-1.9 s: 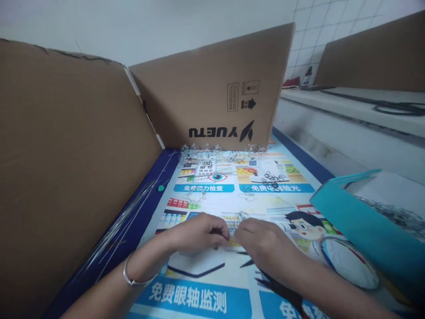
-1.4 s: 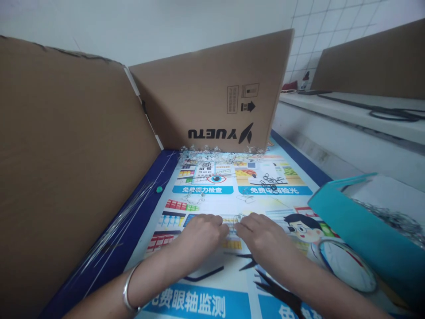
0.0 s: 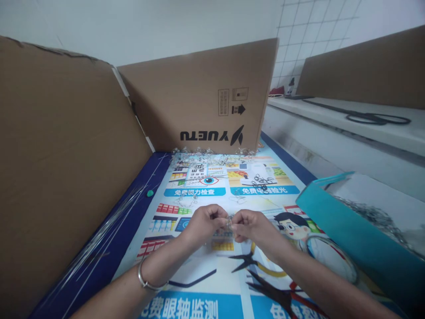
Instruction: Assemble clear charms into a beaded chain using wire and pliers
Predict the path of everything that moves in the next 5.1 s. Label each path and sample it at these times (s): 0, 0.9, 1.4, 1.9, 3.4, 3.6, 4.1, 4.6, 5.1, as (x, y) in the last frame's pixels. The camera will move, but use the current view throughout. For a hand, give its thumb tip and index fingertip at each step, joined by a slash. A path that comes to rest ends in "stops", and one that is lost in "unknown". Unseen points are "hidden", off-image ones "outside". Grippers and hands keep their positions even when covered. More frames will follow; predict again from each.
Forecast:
clear beaded chain with dangling wire pins: (228, 230) (216, 234) (218, 234) (217, 235) (221, 233) stops
left hand: (229, 222)/(227, 221) (194, 233)/(196, 236) (172, 249)/(175, 253) (173, 249)/(176, 253) (174, 251)/(173, 260) (174, 250)/(174, 257) (175, 250)/(174, 256) (185, 260)/(185, 266) (177, 259)/(175, 267)
right hand: (231, 226)/(234, 227) (245, 219)/(245, 224) (242, 218)/(240, 217) (241, 218)/(239, 220) (229, 248)/(229, 257) (227, 255)/(228, 265) (226, 260)/(226, 273) (209, 260)/(205, 269) (214, 256)/(215, 271)

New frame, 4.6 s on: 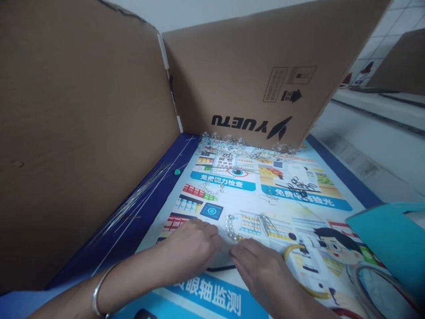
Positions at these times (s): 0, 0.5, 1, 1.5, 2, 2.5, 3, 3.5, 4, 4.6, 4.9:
clear beaded chain with dangling wire pins: (242, 229) (242, 229) (242, 229) (242, 229) (242, 229) (242, 229) (254, 225) (245, 226) (249, 227) (248, 228) (242, 226)
left hand: (214, 248)/(213, 253) (205, 243)/(202, 250) (186, 232)/(185, 240) (209, 238)/(206, 243) (245, 212)/(245, 220) (262, 217)/(261, 221) (257, 216)/(259, 221) (268, 212)/(272, 215) (280, 213)/(274, 213) (280, 215)/(272, 214) (274, 214)/(272, 211)
right hand: (240, 256)/(233, 262) (247, 254)/(245, 268) (251, 248)/(244, 253) (254, 249)/(245, 250) (285, 230)/(273, 228) (288, 224)/(281, 230) (284, 224)/(276, 228) (279, 219)/(277, 218) (282, 217)/(285, 218) (282, 216)/(282, 217) (279, 221)/(277, 219)

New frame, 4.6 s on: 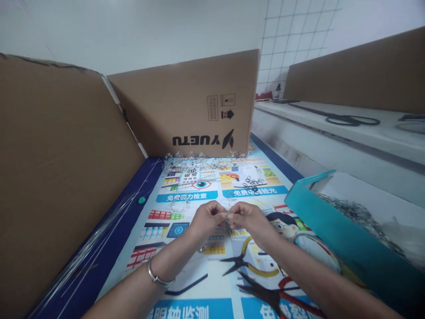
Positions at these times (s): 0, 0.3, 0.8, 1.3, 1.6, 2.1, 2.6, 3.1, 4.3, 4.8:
clear beaded chain with dangling wire pins: (216, 235) (211, 235) (210, 236) (213, 237) (212, 238) (212, 238) (210, 237) (207, 238) stops
bundle of short metal wire pins: (166, 261) (166, 261) (166, 261) (166, 261) (166, 261) (166, 261) (168, 256) (154, 230) (165, 245) (165, 244)
left hand: (229, 215)/(224, 216) (223, 215)/(224, 213) (208, 213)/(210, 215) (159, 246)/(167, 236) (154, 274)/(163, 253) (157, 259)/(159, 263) (150, 263)/(160, 261) (154, 234)/(161, 236) (167, 248)/(170, 255) (164, 249)/(169, 258)
right hand: (228, 215)/(231, 216) (234, 219)/(232, 218) (233, 222)/(231, 223) (230, 223)/(226, 217) stops

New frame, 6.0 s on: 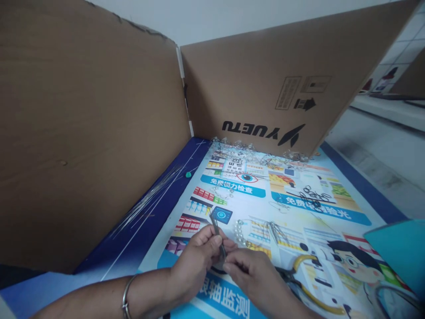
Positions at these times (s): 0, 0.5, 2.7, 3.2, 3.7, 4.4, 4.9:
bundle of short metal wire pins: (218, 237) (221, 238) hidden hidden (231, 251) (230, 251) (228, 256)
right hand: (229, 264)/(236, 281) (234, 263)/(228, 267) unknown

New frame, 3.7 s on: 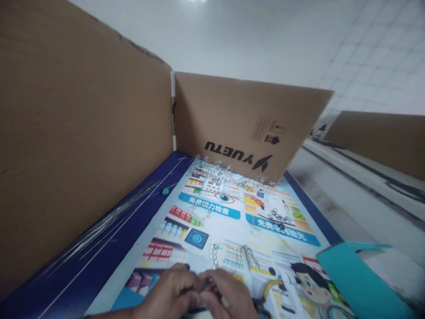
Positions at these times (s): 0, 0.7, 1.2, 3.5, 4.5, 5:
bundle of short metal wire pins: (205, 284) (204, 283) (201, 290) hidden (179, 292) (179, 292)
left hand: (200, 297)/(190, 311) (198, 294)/(198, 306) (203, 294)/(203, 307) unknown
right hand: (201, 300)/(197, 286) (208, 295)/(206, 261) (206, 299)/(200, 269) (249, 250)/(249, 256) (254, 252)/(251, 253) (254, 251)/(252, 253)

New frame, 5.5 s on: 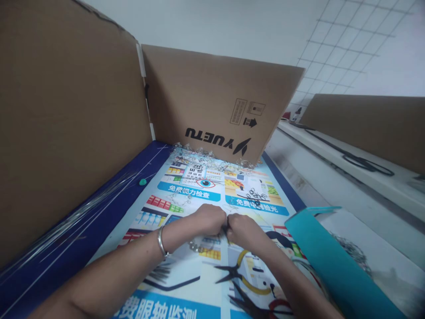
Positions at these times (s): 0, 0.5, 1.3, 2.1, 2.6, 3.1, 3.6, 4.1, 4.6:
right hand: (232, 228)/(230, 227) (230, 226)/(229, 228) (235, 231)/(232, 231) (240, 230)/(237, 231) (230, 225)/(229, 227) (241, 235)/(241, 238) (244, 237)/(243, 238) (251, 234)/(250, 236) (246, 235)/(245, 234)

